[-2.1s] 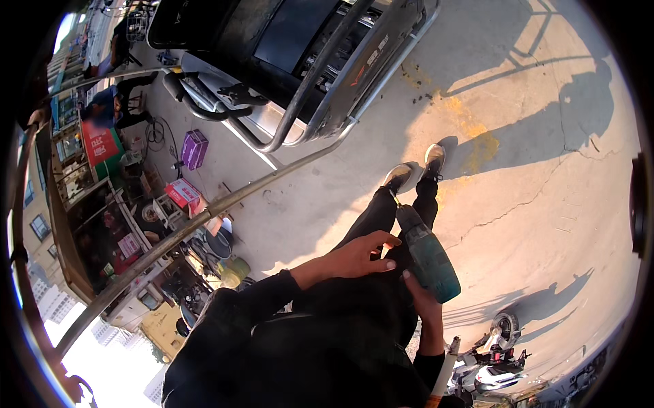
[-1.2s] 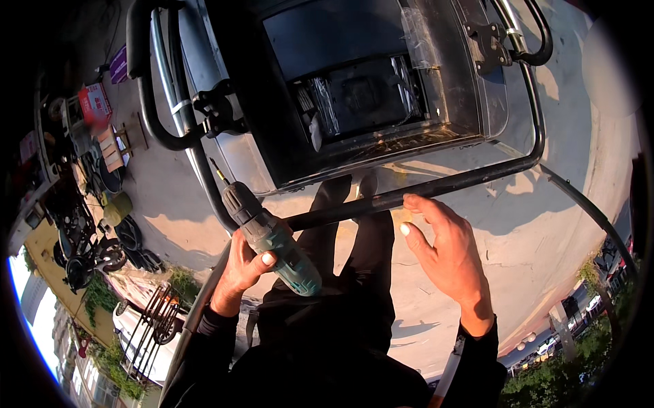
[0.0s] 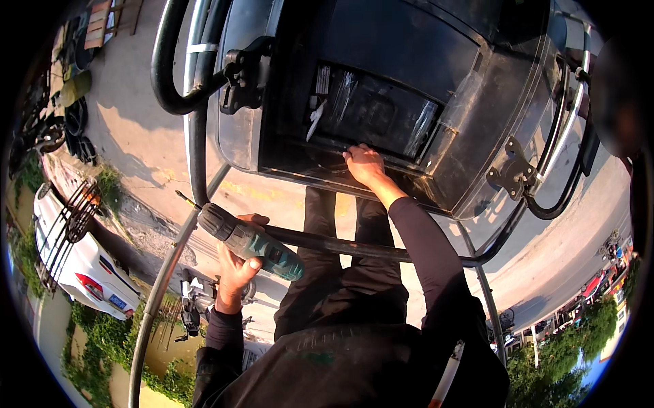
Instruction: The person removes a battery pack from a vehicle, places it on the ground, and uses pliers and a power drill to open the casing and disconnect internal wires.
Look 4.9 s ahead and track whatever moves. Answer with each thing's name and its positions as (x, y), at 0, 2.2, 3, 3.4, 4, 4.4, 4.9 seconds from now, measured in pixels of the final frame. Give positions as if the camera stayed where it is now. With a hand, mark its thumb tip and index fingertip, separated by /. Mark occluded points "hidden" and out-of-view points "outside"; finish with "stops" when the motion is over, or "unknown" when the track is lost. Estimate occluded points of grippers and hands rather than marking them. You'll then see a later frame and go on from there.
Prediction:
teal cordless drill: (250, 242) (260, 236) (257, 225) (249, 216) (266, 204) (278, 221) (174, 236)
black battery pack with handle: (376, 114) (401, 144) (437, 339) (372, 328) (307, 286) (283, 281) (230, 262)
left hand: (262, 264)/(257, 225) (268, 250)/(269, 229) (260, 227)/(259, 225) (247, 216)/(242, 208) (260, 206)/(263, 192) (286, 238)/(284, 205) (172, 238)/(176, 237)
right hand: (343, 153)/(353, 154) (405, 135)/(414, 155) (447, 351)/(437, 378) (379, 347)/(372, 363) (314, 286)/(310, 295) (288, 277)/(287, 286) (238, 256)/(240, 266)

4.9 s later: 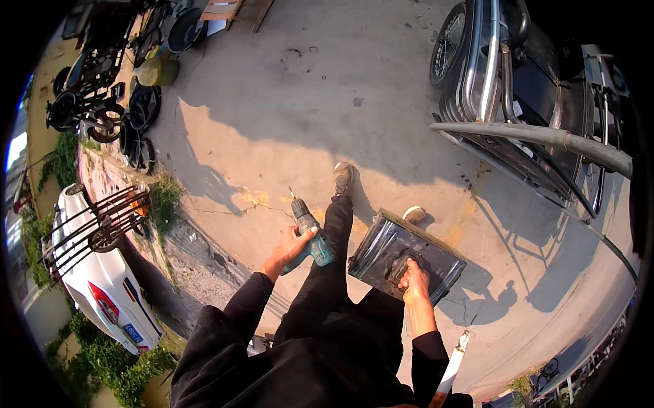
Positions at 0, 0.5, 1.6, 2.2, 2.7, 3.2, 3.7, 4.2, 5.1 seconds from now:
teal cordless drill: (312, 234) (233, 315) (177, 43) outside outside outside outside outside outside
black battery pack with handle: (406, 261) (349, 168) outside outside outside stops
left hand: (315, 232)/(310, 238) (233, 311)/(238, 304) (179, 45)/(176, 56) outside outside outside outside outside outside
right hand: (409, 258)/(410, 270) (345, 163)/(358, 175) outside outside outside outside outside outside (412, 3)/(418, 4)

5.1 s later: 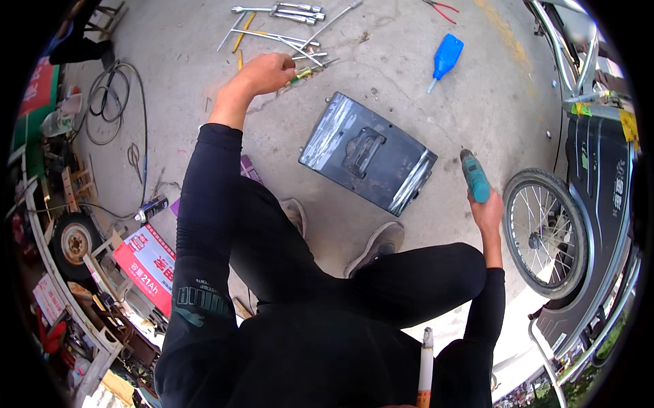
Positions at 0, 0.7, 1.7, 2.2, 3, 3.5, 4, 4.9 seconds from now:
teal cordless drill: (475, 178) (425, 208) (431, 213) stops
black battery pack with handle: (367, 154) (367, 154) (367, 154) (367, 154) (364, 152) (359, 149) (360, 147) (356, 143)
red-handled pliers: (439, 8) (439, 8) (439, 8) (446, 4) (427, 128) (416, 169) (421, 200) (377, 210)
strip of clear tape: (412, 182) (412, 182) (412, 182) (412, 182) (410, 182) (379, 197) (374, 200) (333, 198)
left hand: (292, 69)/(287, 66) (278, 84)/(272, 80) (391, 63)/(380, 41) (394, 62)/(384, 40) (347, 194)/(371, 186) (319, 152)/(348, 163) (364, 196)/(379, 177) (363, 199)/(381, 183)
right hand: (471, 195)/(477, 187) (437, 221)/(441, 206) (435, 18)/(441, 13) (447, 5)/(452, 9) (429, 141)/(427, 142) (413, 176)/(411, 174) (420, 213)/(415, 200) (377, 226)/(381, 214)

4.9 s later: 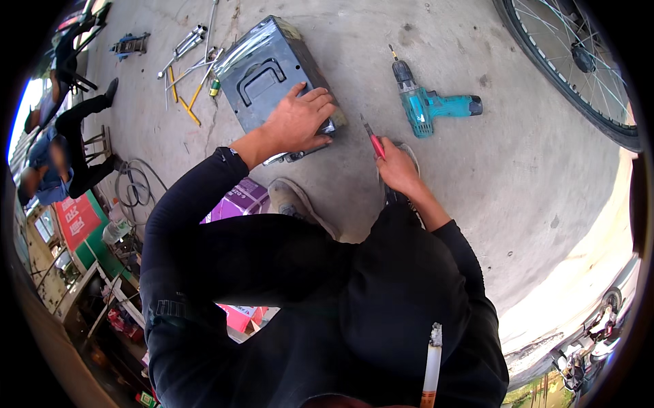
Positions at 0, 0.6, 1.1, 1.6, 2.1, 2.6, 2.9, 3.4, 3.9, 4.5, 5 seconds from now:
red-handled pliers: (374, 140) (366, 131) (365, 130) (360, 123) (364, 128) (364, 132) (359, 123) (361, 129) (366, 131) (377, 74) (379, 134)
strip of clear tape: (281, 154) (279, 127) stops
left hand: (326, 136)/(331, 107) (324, 135)/(329, 111) (324, 135)/(330, 109) (349, 156)/(344, 157) (352, 132)/(367, 131) (350, 138)/(369, 143) (345, 142)/(364, 142) (354, 124)/(367, 125) (359, 125)/(373, 130) (335, 122)/(321, 95) (344, 115)/(335, 99)
right hand: (379, 157)/(380, 141) (387, 148)/(391, 117) (384, 137)/(387, 112) (371, 136)/(372, 113) (358, 149)/(360, 126) (361, 142)/(356, 159) (352, 139)/(354, 148) (368, 134)/(374, 124) (368, 157)/(375, 117) (396, 89)/(403, 85) (375, 144)/(377, 147)

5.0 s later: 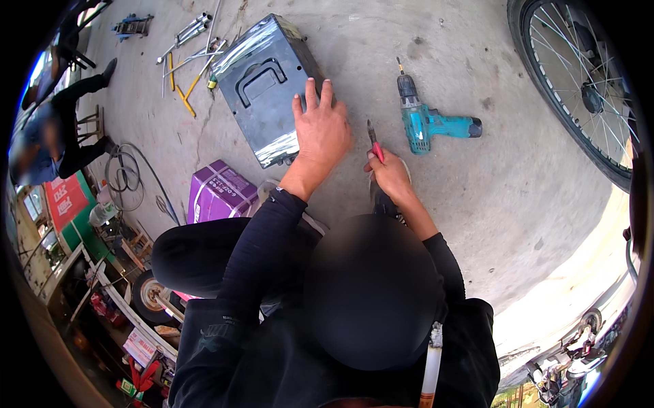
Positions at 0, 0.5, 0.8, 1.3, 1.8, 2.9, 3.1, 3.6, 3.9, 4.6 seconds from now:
red-handled pliers: (375, 144) (372, 139) (367, 138) (357, 129) (356, 135) (357, 132) (359, 136) (448, 149) (404, 156) (395, 138)
strip of clear tape: (277, 149) (277, 149) (277, 149) (277, 149) (277, 149) (277, 149) (277, 149) (277, 149) (281, 161) (206, 176)
left hand: (342, 123)/(334, 106) (331, 119)/(337, 113) (317, 99)/(330, 86) (316, 115)/(330, 85) (315, 117)/(330, 86) (320, 117)/(336, 79) (318, 120)/(333, 83) (323, 120)/(332, 86) (340, 134)/(339, 128) (170, 171)/(178, 184)
right hand: (370, 154)/(371, 157) (377, 157)/(383, 146) (382, 158)/(389, 135) (369, 149)/(378, 123) (357, 148)/(364, 144) (352, 140)/(360, 141) (349, 146)/(354, 152) (440, 158)/(444, 161) (395, 159)/(391, 161) (388, 149)/(390, 147)

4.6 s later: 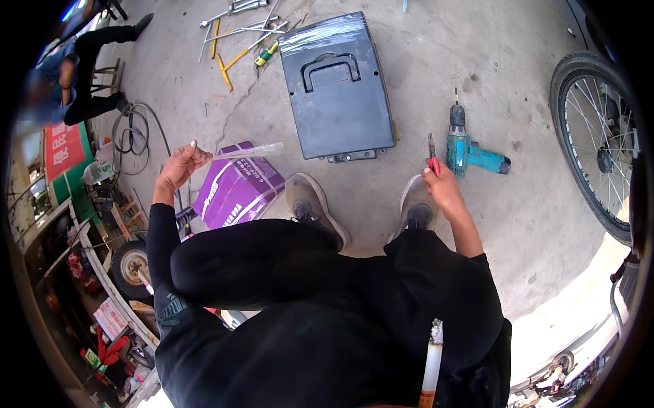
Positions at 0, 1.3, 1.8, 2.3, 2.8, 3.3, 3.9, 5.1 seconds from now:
red-handled pliers: (433, 159) (392, 59) (392, 66) (386, 51) (383, 50) (414, 19) (395, 66) (378, 54)
strip of clear tape: (245, 152) (299, 90) stops
left hand: (196, 139)/(201, 154) (348, 136)/(378, 111) (360, 139)/(378, 106) (386, 156)/(391, 128) (387, 155)/(391, 130) (376, 156)/(383, 132) (377, 33)/(367, 18) (366, 29)/(360, 13)
right hand: (425, 169)/(425, 167) (394, 72)/(413, 50) (393, 84)/(412, 59) (386, 69)/(405, 47) (388, 58)/(400, 45) (424, 32)/(428, 33) (392, 80)/(409, 68) (383, 76)/(391, 51)

